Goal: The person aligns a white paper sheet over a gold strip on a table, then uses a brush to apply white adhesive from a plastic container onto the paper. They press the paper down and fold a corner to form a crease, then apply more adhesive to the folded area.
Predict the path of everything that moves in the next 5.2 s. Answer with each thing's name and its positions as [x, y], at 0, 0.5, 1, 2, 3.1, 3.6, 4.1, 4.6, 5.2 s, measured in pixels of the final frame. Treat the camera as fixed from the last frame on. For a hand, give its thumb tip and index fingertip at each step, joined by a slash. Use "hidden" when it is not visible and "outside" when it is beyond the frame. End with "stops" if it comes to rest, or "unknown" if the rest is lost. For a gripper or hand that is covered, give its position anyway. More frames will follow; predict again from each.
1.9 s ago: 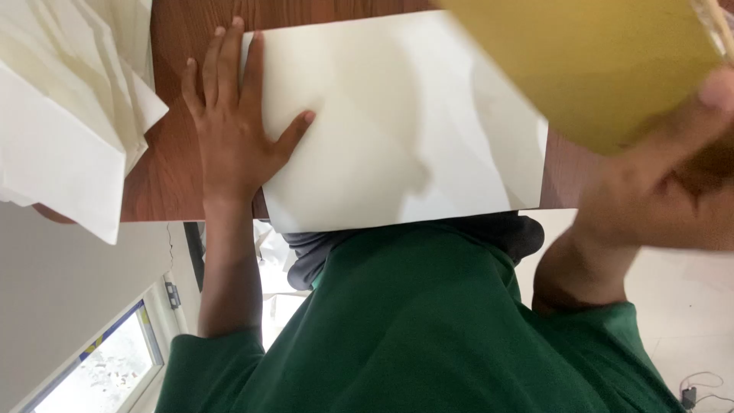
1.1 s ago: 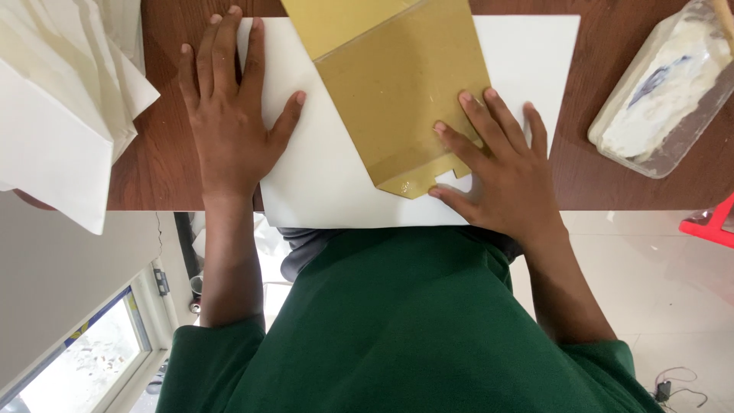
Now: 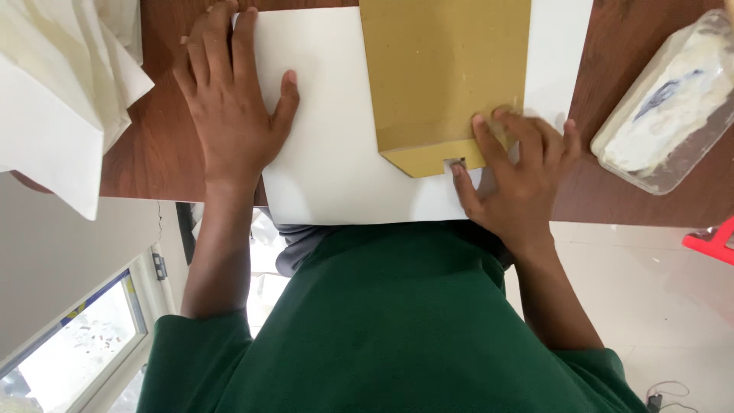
gold cardboard template: [445, 69] [439, 70] [456, 39] stops
white paper sheet: [350, 126] [350, 126] [332, 116] [325, 112] [415, 85] [461, 88] [448, 101] stops
left hand: [291, 69]/[252, 13] [282, 60]/[248, 21] [240, 50]/[253, 25] [223, 46]/[239, 54] [437, 110]/[446, 48] [454, 153]/[467, 107] [458, 162]/[457, 70] [459, 146]/[484, 36] [460, 149]/[487, 34]
right hand: [454, 157]/[476, 122] [446, 180]/[450, 135] [433, 182]/[449, 148] [455, 175]/[451, 143] [454, 175]/[451, 145] [488, 176]/[483, 131] [487, 174]/[480, 134] stops

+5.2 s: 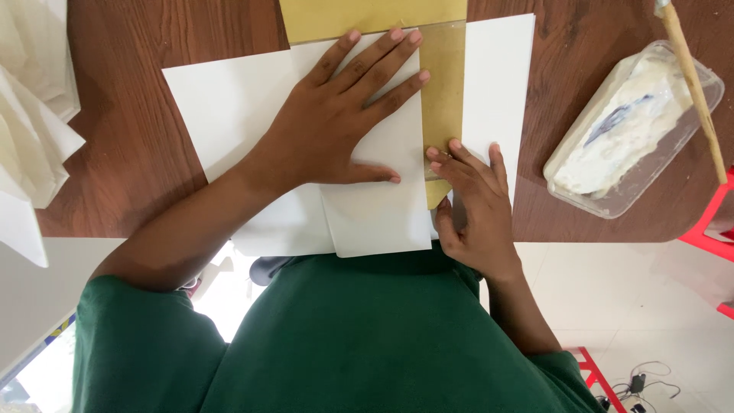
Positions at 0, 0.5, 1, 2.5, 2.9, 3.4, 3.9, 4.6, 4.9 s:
white paper sheet: [388, 140] [382, 154] [375, 163] [391, 167] [399, 139] [395, 138] [393, 135] stops
left hand: [412, 184]/[430, 73] [394, 101]/[426, 68] [388, 104]/[421, 72] [410, 145]/[404, 63] [411, 170]/[407, 61] [413, 171]/[416, 57] [416, 172]/[422, 41] [407, 158]/[392, 72] [408, 166]/[405, 68]
right hand: [449, 203]/[432, 168] [432, 216]/[425, 192] [344, 245]/[344, 231] [476, 177]/[498, 149] [484, 184]/[492, 180] [454, 181]/[480, 198] [409, 184]/[429, 200] [407, 172]/[429, 189] [395, 190]/[418, 195]

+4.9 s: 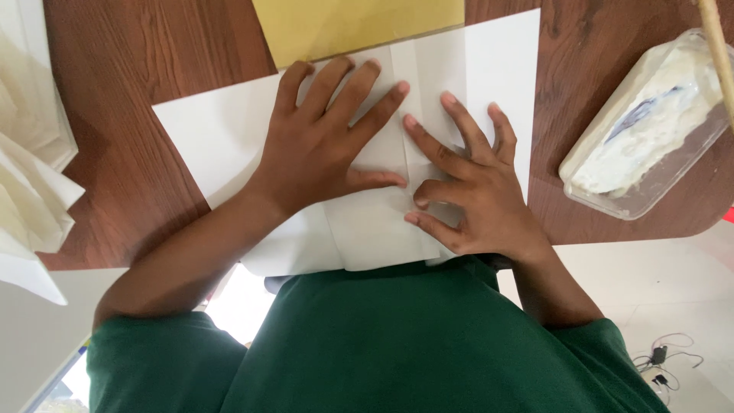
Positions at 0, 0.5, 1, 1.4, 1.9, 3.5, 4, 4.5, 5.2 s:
white paper sheet: [390, 155] [389, 183] [387, 185] [389, 181] [382, 182] [383, 180] [395, 182] [386, 171] [382, 185]
wooden-handled glue brush: [719, 55] [719, 55] [719, 55] [719, 55] [719, 55] [719, 55] [705, 125] [693, 185] [711, 226]
left hand: [412, 186]/[402, 84] [372, 114]/[398, 89] [367, 112]/[396, 89] [375, 123]/[394, 92] [374, 120]/[408, 90] [383, 128]/[382, 96] [384, 145]/[388, 101] [373, 138]/[376, 91] [371, 147]/[371, 101]
right hand: [400, 209]/[424, 211] [418, 192]/[422, 144] [435, 282]/[431, 243] [455, 172]/[441, 144] [407, 156]/[424, 81] [537, 228]/[517, 199] unknown

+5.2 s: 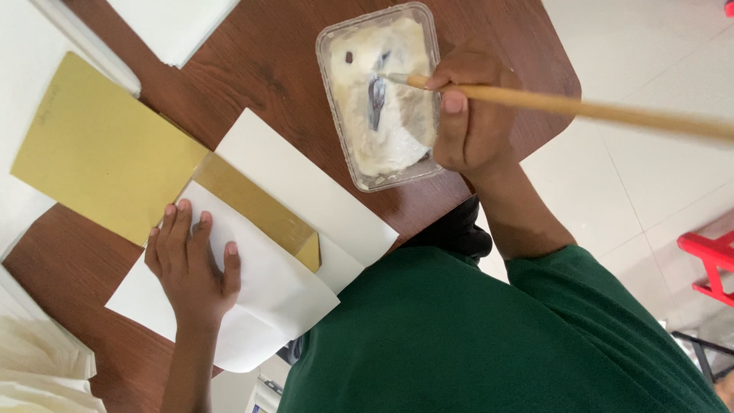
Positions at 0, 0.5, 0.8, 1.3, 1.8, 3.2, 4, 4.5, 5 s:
white paper sheet: [262, 262] [260, 257] [261, 258] [264, 255] [251, 246] [246, 256] stops
wooden-handled glue brush: [562, 106] [533, 29] [489, 23] [473, 84] [273, 236] [289, 309] [122, 283] [206, 378] [151, 269]
left hand: [229, 244]/[206, 217] [228, 244]/[207, 218] [230, 244]/[208, 218] [229, 242]/[210, 215] [275, 256]/[208, 212] [288, 277]/[197, 208] [293, 275]/[195, 209] stops
right hand: [451, 96]/[436, 81] [432, 83]/[420, 96] [415, 82]/[407, 93] [421, 103]/[415, 106] [334, 172]/[325, 155] [289, 228]/[288, 219] [187, 232]/[207, 222] [243, 278]/[247, 250] [201, 216]/[225, 209]

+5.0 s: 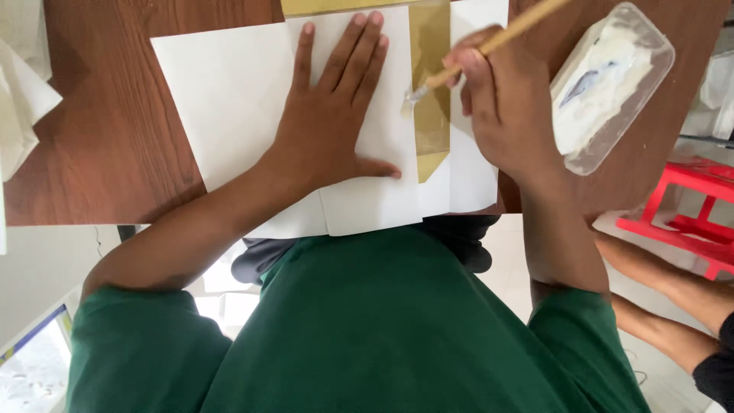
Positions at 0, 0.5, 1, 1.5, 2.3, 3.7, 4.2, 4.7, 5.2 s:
white paper sheet: [384, 124] [385, 120] [386, 121] [384, 122] [387, 120] [387, 109] [397, 123] [393, 137] [391, 143]
wooden-handled glue brush: [493, 44] [509, 166] [489, 36] [563, 34] [652, 86] [692, 152] [635, 144] [525, 273] [544, 133]
left hand: [402, 176]/[385, 35] [404, 176]/[385, 36] [405, 175]/[385, 36] [400, 175]/[382, 35] [414, 153]/[383, 36] [396, 132]/[378, 37] [407, 166]/[395, 65] [413, 162]/[388, 66] [410, 175]/[387, 68]
right hand: [470, 47]/[451, 63] [448, 104]/[440, 93] [465, 42]/[446, 63] [467, 12]/[450, 5] [693, 96]/[660, 80] [644, 117]/[611, 134] [668, 157]/[651, 147] [458, 215]/[464, 198] [473, 147]/[470, 161]

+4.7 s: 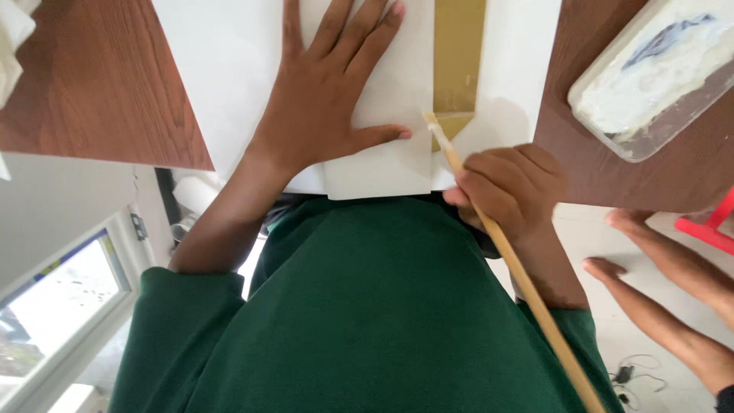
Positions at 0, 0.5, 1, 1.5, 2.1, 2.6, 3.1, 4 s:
white paper sheet: [396, 98] [394, 104] [389, 100] [396, 92] [394, 118] [393, 121] [398, 124] [403, 120]
wooden-handled glue brush: [518, 273] [572, 108] [536, 258] [552, 261] [574, 227] [538, 279] [510, 274] [573, 306]
left hand: [417, 129]/[397, 8] [414, 144]/[394, 10] [411, 151]/[393, 9] [403, 98]/[395, 10] [409, 93]/[396, 11] stops
right hand: [454, 196]/[466, 177] [480, 118]/[479, 134] [453, 160]/[462, 157] [452, 174]/[463, 173] [455, 190]/[457, 188] [440, 193]/[447, 188] [437, 172]/[443, 178] [469, 203]/[466, 198]

